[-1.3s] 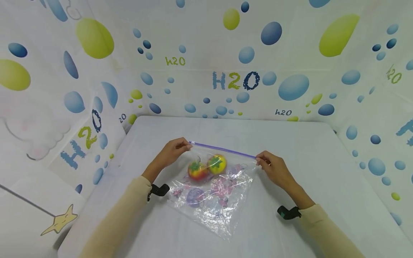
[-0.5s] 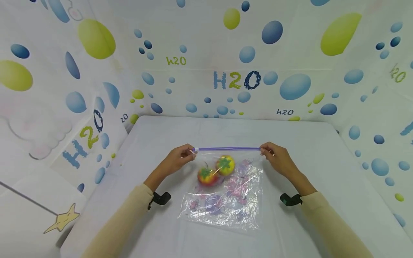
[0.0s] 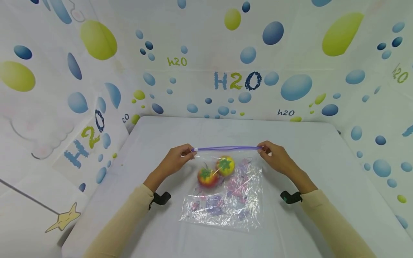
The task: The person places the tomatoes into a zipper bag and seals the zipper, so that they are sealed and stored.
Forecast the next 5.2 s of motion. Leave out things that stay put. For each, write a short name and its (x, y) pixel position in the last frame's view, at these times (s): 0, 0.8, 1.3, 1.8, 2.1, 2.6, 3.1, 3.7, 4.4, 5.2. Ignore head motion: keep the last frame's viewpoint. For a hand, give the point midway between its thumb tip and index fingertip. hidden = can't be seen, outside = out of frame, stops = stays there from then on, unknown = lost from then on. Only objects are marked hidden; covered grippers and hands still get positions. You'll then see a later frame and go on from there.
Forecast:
left hand: (190, 155) (193, 153) (194, 154) (196, 176) (194, 177) (190, 176) (196, 145) (196, 146) stops
right hand: (254, 149) (211, 148) (195, 150) (195, 151) (196, 148) (199, 146) (197, 146) (196, 146) (197, 149) (202, 150)

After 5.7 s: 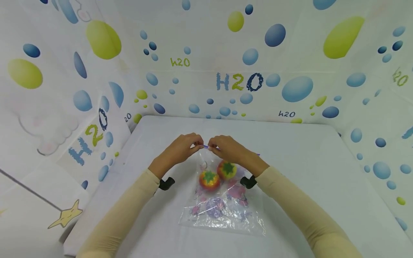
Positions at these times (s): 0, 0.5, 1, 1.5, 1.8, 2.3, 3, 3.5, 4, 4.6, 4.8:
left hand: (197, 148) (197, 148) (193, 148) (189, 148) (186, 147) (186, 148) (185, 149) (185, 149) (187, 150) stops
right hand: (204, 150) (202, 150) (205, 151) (215, 152) (222, 152) (226, 152) stops

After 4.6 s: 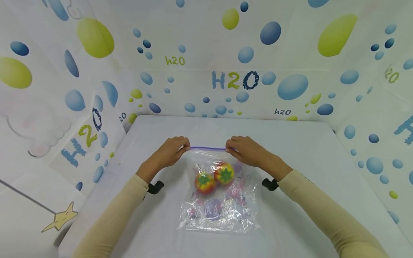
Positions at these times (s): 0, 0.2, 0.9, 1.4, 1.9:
clear zipper bag with purple seal containing two tomatoes: (219, 188) (219, 188) (220, 189) (213, 190) (209, 189)
right hand: (222, 152) (222, 152) (222, 154) (231, 154) (239, 151)

